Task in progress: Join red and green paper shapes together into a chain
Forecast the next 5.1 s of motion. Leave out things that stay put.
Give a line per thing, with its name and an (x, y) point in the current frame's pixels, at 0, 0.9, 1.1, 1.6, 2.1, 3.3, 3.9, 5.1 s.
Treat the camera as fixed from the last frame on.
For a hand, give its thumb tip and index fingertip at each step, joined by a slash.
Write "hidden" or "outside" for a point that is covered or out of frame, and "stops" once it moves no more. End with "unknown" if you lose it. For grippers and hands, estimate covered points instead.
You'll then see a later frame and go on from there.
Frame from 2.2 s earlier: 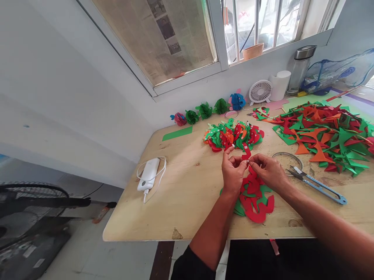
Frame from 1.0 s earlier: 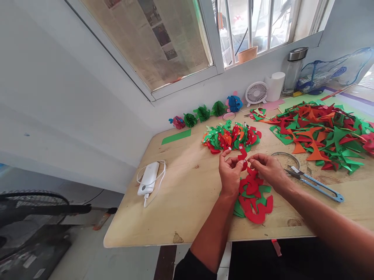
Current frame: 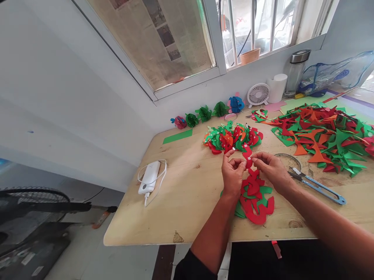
red paper cutout: (248, 156) (254, 157) (255, 156) (255, 156) (255, 157) (245, 156) (251, 157) (248, 154)
left hand: (247, 161)/(235, 151) (250, 166)/(249, 155) (250, 166)/(253, 157) (251, 167)/(253, 159) (251, 166)/(254, 161) (244, 160)/(235, 152) (246, 160)/(243, 156) (246, 159)/(247, 161)
right hand: (251, 159)/(250, 161) (257, 154)/(256, 154) (256, 156)/(253, 153) (254, 159)/(251, 154) (254, 159)/(252, 155) (254, 158)/(254, 153) (255, 158)/(255, 153) (251, 160)/(249, 160)

